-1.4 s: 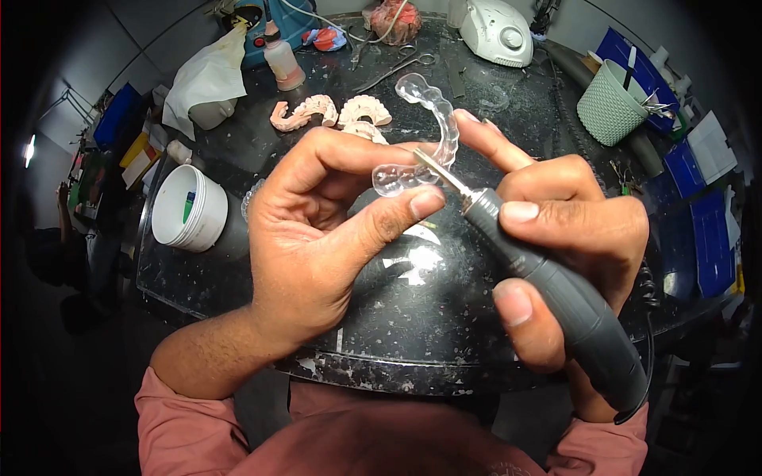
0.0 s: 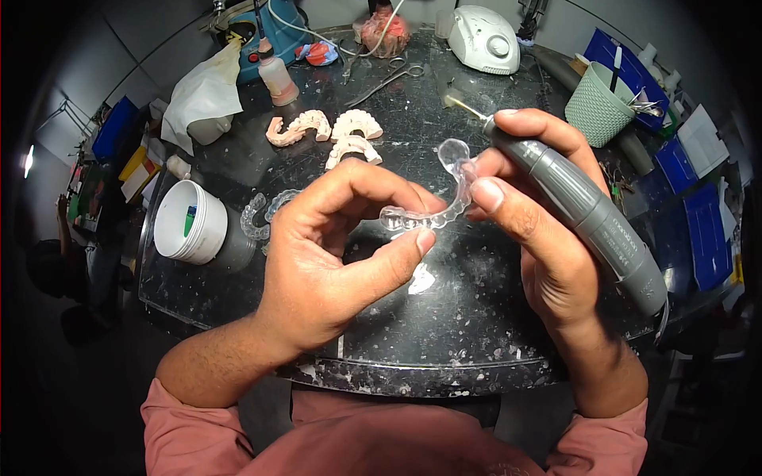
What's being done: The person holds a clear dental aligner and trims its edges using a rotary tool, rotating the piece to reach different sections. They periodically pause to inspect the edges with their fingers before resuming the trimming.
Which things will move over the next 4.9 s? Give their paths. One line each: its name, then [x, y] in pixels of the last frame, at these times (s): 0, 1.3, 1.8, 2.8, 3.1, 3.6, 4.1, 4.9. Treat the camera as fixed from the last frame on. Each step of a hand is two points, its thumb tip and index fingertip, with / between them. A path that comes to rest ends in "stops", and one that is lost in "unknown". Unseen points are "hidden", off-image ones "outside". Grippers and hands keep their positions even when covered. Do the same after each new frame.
clear dental aligner: [448, 202] [393, 208] [402, 201] [415, 201] [412, 211] [388, 210] stops
gray rotary tool handpiece: [577, 208] [529, 316] [539, 316] [537, 260] [539, 257] [491, 320] [498, 326] [496, 330]
left hand: [421, 249]/[421, 198] [415, 220]/[427, 168] [405, 214]/[415, 160] [406, 213]/[398, 162] [421, 213]/[418, 166] [393, 216]/[383, 176] [399, 209]/[389, 170] [398, 213]/[389, 179]
right hand: [492, 191]/[501, 117] [461, 285]/[477, 218] [458, 303]/[475, 225] [437, 227]/[467, 170] [449, 234]/[466, 169] [420, 304]/[441, 226] [425, 314]/[441, 241] [426, 325]/[437, 252]

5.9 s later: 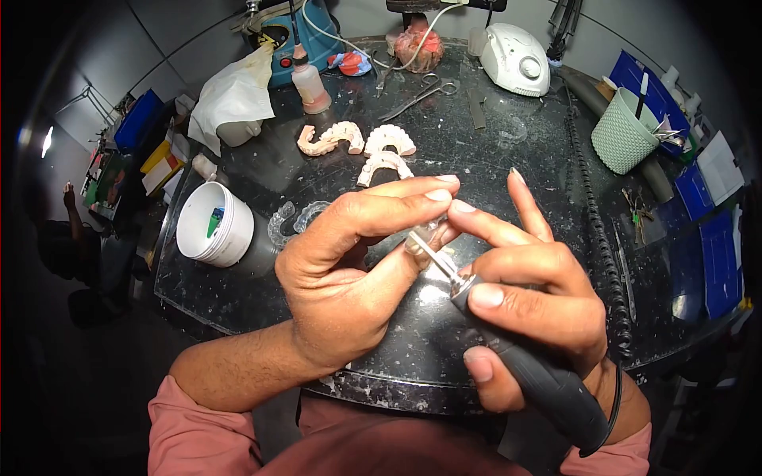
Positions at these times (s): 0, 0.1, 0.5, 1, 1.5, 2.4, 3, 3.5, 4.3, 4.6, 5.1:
clear dental aligner: [429, 237] [429, 237] [426, 235] [427, 231] [426, 229] [458, 236] [490, 220] [478, 217] [474, 188] [478, 189] [481, 191]
gray rotary tool handpiece: [533, 364] [534, 365] [527, 360] [533, 358] [534, 356] [584, 283] [606, 254] [567, 305] [572, 303] [572, 297] [567, 306]
left hand: [429, 239]/[432, 214] [432, 240]/[431, 212] [437, 242]/[428, 209] [443, 245]/[406, 207] [433, 236]/[411, 202] [441, 248]/[434, 195] [435, 223]/[470, 200] [411, 191]/[449, 177] [415, 204]/[431, 157] [418, 206]/[435, 159] [417, 217]/[438, 163]
right hand: [466, 368]/[477, 307] [461, 369]/[470, 310] [461, 359]/[477, 297] [460, 345]/[488, 275] [461, 344]/[483, 272] [514, 252]/[532, 195] [539, 219]/[546, 160] [502, 319]/[558, 236] [499, 317]/[547, 242] [496, 317]/[548, 235] [492, 313]/[547, 242]

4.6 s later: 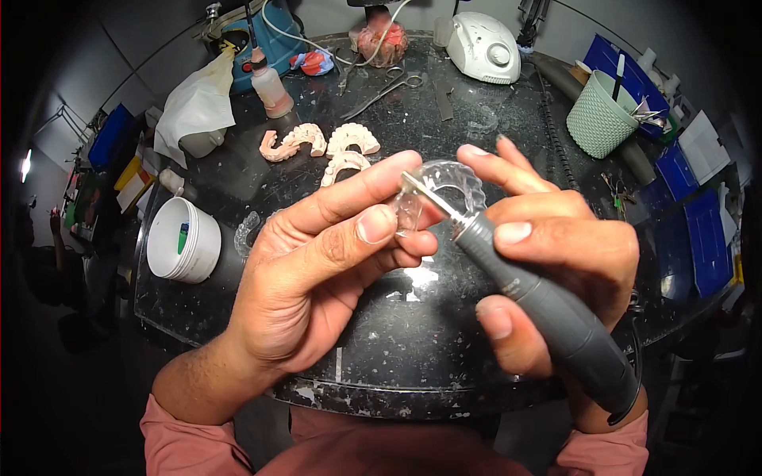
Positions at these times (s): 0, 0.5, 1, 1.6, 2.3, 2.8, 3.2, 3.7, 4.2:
gray rotary tool handpiece: [548, 305] [543, 315] [541, 330] [542, 321] [536, 327] [535, 333] [542, 329] [562, 327] [536, 335]
left hand: [367, 211]/[392, 156] [369, 223]/[395, 161] [372, 228]/[394, 157] [383, 235]/[404, 163] [387, 234]/[401, 160] [379, 232]/[396, 158] [381, 234]/[398, 160] [386, 248]/[393, 155] [397, 261]/[402, 162]
right hand: [463, 329]/[516, 236] [458, 325]/[515, 246] [456, 334]/[507, 251] [459, 317]/[510, 247] [459, 311]/[515, 242] [458, 319]/[507, 253] [462, 311]/[513, 243] [466, 336]/[528, 244] [458, 319]/[510, 253]

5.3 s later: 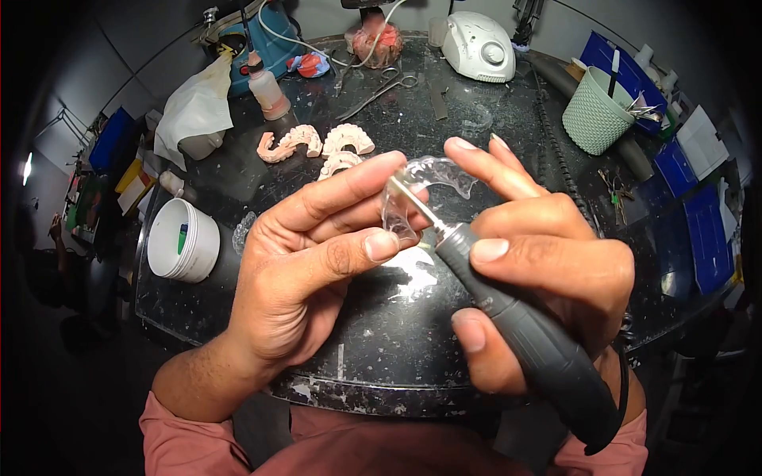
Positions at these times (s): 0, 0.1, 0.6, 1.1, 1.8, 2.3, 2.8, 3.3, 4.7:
gray rotary tool handpiece: [530, 328] [541, 319] [531, 321] [554, 325] [521, 332] [523, 323] [516, 329] [518, 330] [525, 329]
left hand: [383, 252]/[387, 151] [382, 255]/[384, 153] [385, 248]/[388, 155] [376, 245]/[376, 158] [376, 234]/[384, 156] [375, 234]/[382, 154] [373, 232]/[377, 153] [374, 230]/[372, 145] [386, 245]/[381, 157]
right hand: [445, 322]/[502, 238] [453, 308]/[508, 225] [444, 311]/[489, 227] [462, 345]/[526, 242] [437, 310]/[486, 248] [442, 309]/[488, 244] [439, 312]/[478, 248] [440, 318]/[462, 257] [450, 307]/[503, 228]

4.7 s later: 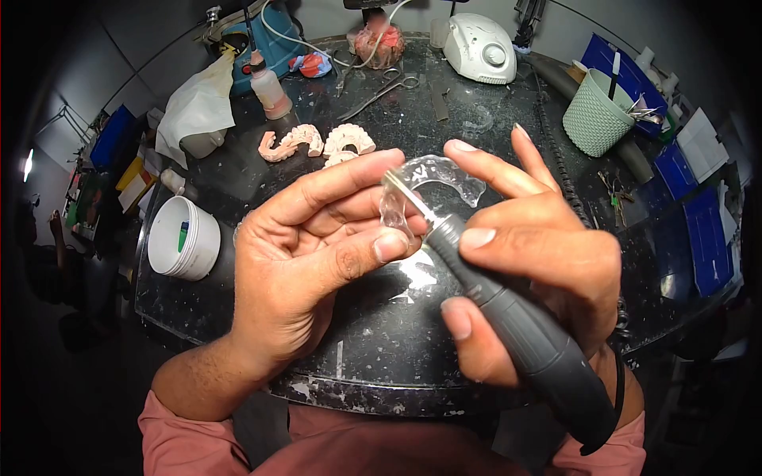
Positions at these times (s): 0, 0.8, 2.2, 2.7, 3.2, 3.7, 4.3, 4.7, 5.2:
clear dental aligner: [423, 183] [424, 224] [403, 193] [404, 193] [405, 180] [405, 181] [411, 183] [406, 201] [405, 200]
gray rotary tool handpiece: [524, 326] [575, 254] [525, 314] [521, 314] [530, 319] [532, 328] [545, 326] [537, 322] [526, 329]
left hand: [386, 243]/[382, 156] [384, 222]/[412, 194] [372, 215]/[386, 160] [374, 224]/[388, 164] [371, 229]/[378, 165] [363, 235]/[370, 176] [376, 240]/[382, 168] stops
right hand: [449, 305]/[502, 226] [488, 213]/[508, 157] [447, 313]/[480, 228] [440, 298]/[474, 217] [442, 321]/[484, 228] [443, 343]/[483, 248] [443, 347]/[495, 246] [446, 331]/[480, 242] [445, 312]/[478, 239]

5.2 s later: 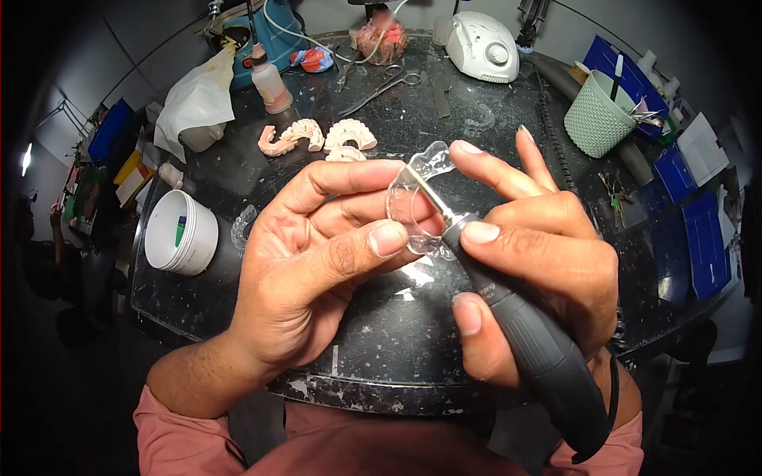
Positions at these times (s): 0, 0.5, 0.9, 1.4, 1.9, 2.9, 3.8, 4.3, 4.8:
gray rotary tool handpiece: [531, 328] [527, 325] [532, 325] [545, 324] [548, 328] [553, 337] [571, 344] [581, 344] [562, 348]
left hand: [383, 232]/[385, 162] [387, 240]/[386, 167] [386, 243]/[388, 171] [392, 249]/[403, 156] [392, 251]/[401, 156] [395, 272]/[406, 164] [362, 230]/[369, 156] [340, 220]/[370, 181] [346, 233]/[375, 186]
right hand: [449, 311]/[486, 236] [448, 315]/[487, 236] [454, 308]/[494, 230] [463, 304]/[504, 224] [473, 304]/[525, 223] [481, 313]/[540, 239] [487, 358]/[521, 287] [509, 361]/[545, 273] [481, 352]/[529, 287]

